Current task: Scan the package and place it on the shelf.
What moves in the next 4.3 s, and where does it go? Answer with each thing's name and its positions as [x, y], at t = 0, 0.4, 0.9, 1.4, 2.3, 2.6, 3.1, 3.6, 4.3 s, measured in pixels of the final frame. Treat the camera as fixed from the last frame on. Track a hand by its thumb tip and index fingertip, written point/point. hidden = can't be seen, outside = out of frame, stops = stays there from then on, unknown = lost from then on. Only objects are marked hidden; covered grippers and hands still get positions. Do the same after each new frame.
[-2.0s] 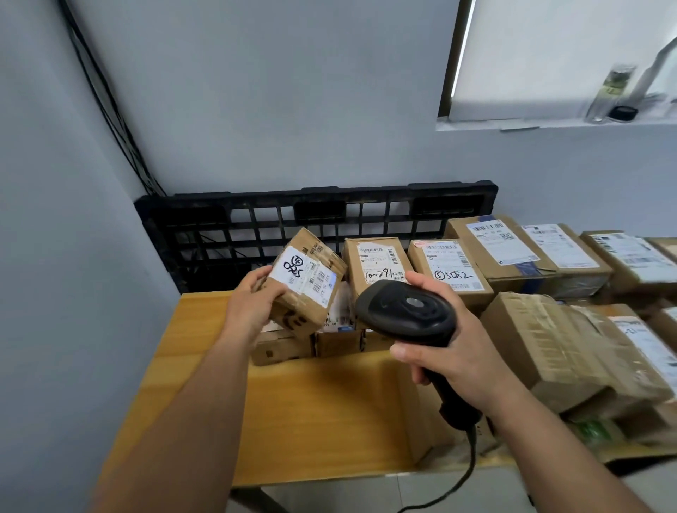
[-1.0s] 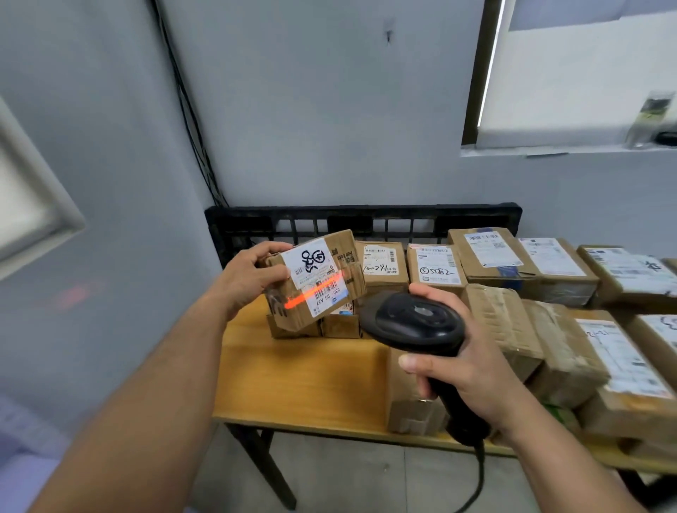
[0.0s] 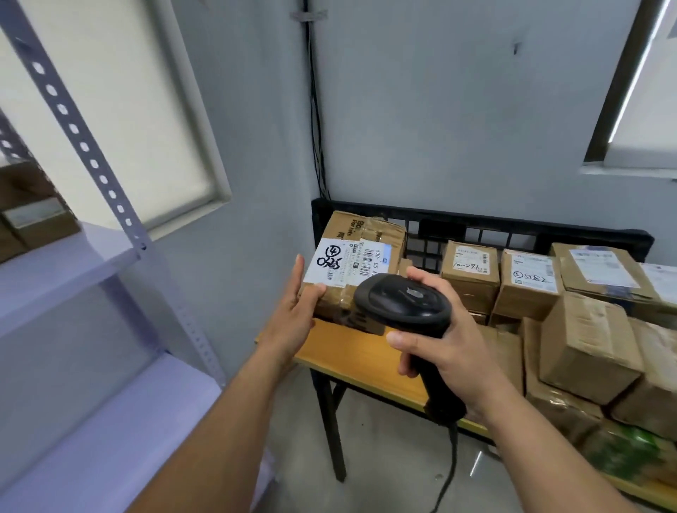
black handheld barcode scanner: [406, 305] [267, 298] outside outside outside outside [127, 369] [414, 355] [575, 340]
cardboard box with black smiley print: [354, 267] [227, 268] outside outside outside outside stops
left hand: [318, 279]/[300, 249] [225, 322]/[166, 249] outside outside outside outside [108, 377]/[75, 353] [360, 361]/[329, 329] [505, 368]/[496, 355]
right hand: [383, 344]/[402, 272] [247, 348]/[267, 260] outside outside outside outside [115, 431]/[109, 333] [397, 411]/[403, 316] [550, 372]/[569, 307]

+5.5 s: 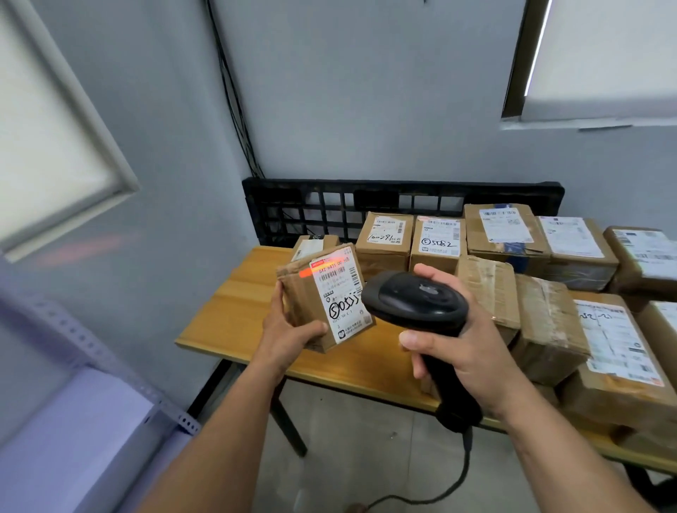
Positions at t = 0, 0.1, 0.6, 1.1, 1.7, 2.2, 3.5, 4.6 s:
black handheld barcode scanner: [418, 303] [414, 306] [410, 319] [319, 326] outside outside outside outside
cardboard box with red-logo label marked 0555: [325, 297] [320, 296] [307, 298] [232, 307] outside hidden hidden hidden
left hand: [334, 328]/[283, 277] [329, 330]/[276, 277] [313, 338]/[259, 283] [234, 350]/[167, 301] outside unknown
right hand: [396, 345]/[410, 269] [397, 348]/[407, 272] [383, 365]/[399, 285] [301, 381]/[309, 287] outside outside outside outside

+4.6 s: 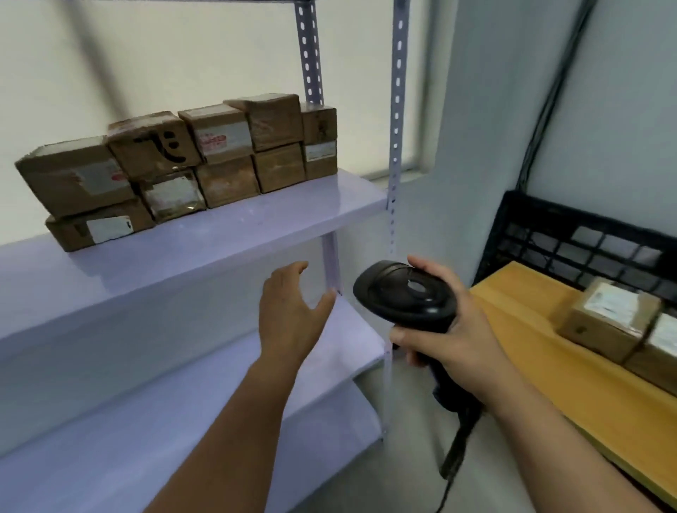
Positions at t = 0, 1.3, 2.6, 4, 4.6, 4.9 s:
black handheld barcode scanner: [407, 295] outside outside outside outside outside
cardboard box with black tape and white label: [610, 319] [610, 319] [630, 310] [621, 295] [573, 329] [500, 338]
left hand: [332, 287]/[304, 261] outside/[671, 322] [609, 303]/[595, 297] [620, 346]/[562, 269] [566, 389]/[514, 295] [499, 403]/[447, 303]
right hand: [390, 336]/[406, 261] outside outside outside outside outside

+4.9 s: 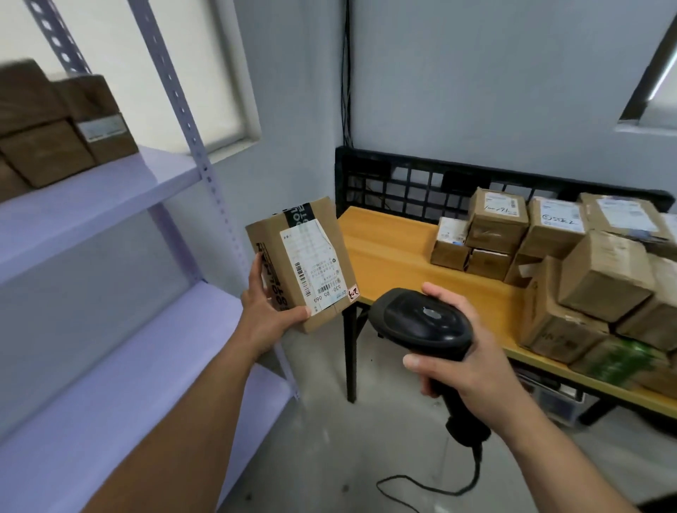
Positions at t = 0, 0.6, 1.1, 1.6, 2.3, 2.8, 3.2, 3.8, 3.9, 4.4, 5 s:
black handheld barcode scanner: [423, 324] [285, 443] outside hidden outside outside outside outside outside [342, 359] [598, 313]
cardboard box with black tape and white label: [304, 263] [207, 300] outside outside outside outside outside outside stops
left hand: [312, 313]/[261, 250] [168, 417]/[87, 336] outside unknown
right hand: [406, 371]/[417, 288] outside/[277, 384] outside unknown

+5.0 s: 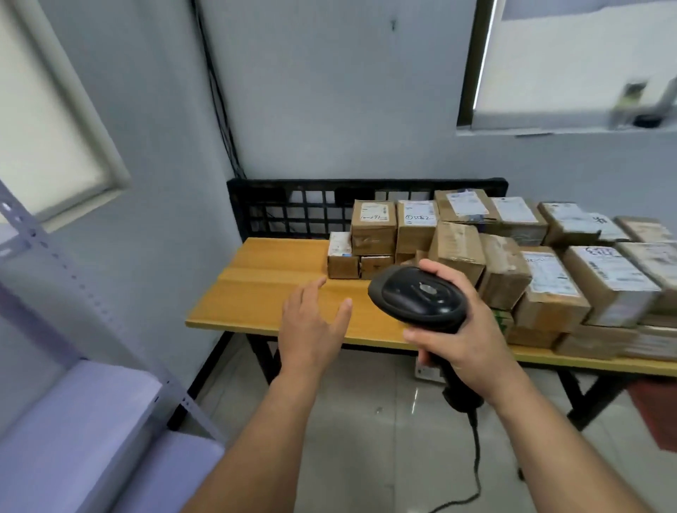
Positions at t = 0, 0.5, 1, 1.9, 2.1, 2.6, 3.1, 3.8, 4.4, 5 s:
black handheld barcode scanner: [420, 297] [499, 246] [536, 247] [520, 214] [515, 214] [519, 234] [488, 257] [246, 302] outside outside
taped cardboard box with orange-logo label marked 0555: [457, 251] [457, 251] [441, 252] [400, 228] [395, 231] [384, 245] [344, 273] [111, 316] outside hidden
left hand: [347, 297]/[322, 275] [452, 239]/[445, 219] [472, 245]/[434, 236] [420, 263]/[371, 214] [423, 260]/[365, 216] [409, 282]/[348, 232] [375, 307]/[301, 264] [139, 368]/[45, 323] outside unknown
right hand: [403, 337]/[416, 265] [478, 274]/[501, 219] [514, 274]/[538, 221] [505, 243]/[514, 190] [501, 243]/[507, 190] [501, 264]/[507, 212] [486, 294]/[471, 235] [240, 358]/[231, 267] outside outside

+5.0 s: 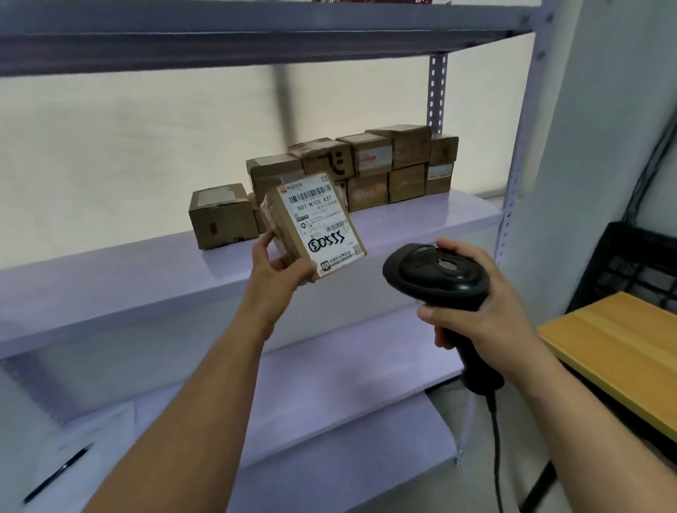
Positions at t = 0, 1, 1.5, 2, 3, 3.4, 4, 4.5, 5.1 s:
black handheld barcode scanner: [438, 276] [297, 241] [309, 242] [380, 277] outside outside outside outside hidden
taped cardboard box with orange-logo label marked 0555: [313, 225] [208, 173] [208, 174] [212, 178] hidden hidden hidden hidden hidden
left hand: [313, 266]/[279, 234] [193, 154]/[195, 157] [218, 185]/[185, 155] [296, 239]/[270, 216] outside outside outside outside outside
right hand: [418, 314]/[433, 244] [286, 271]/[295, 219] [298, 271]/[307, 220] [366, 310]/[379, 250] outside outside outside outside outside

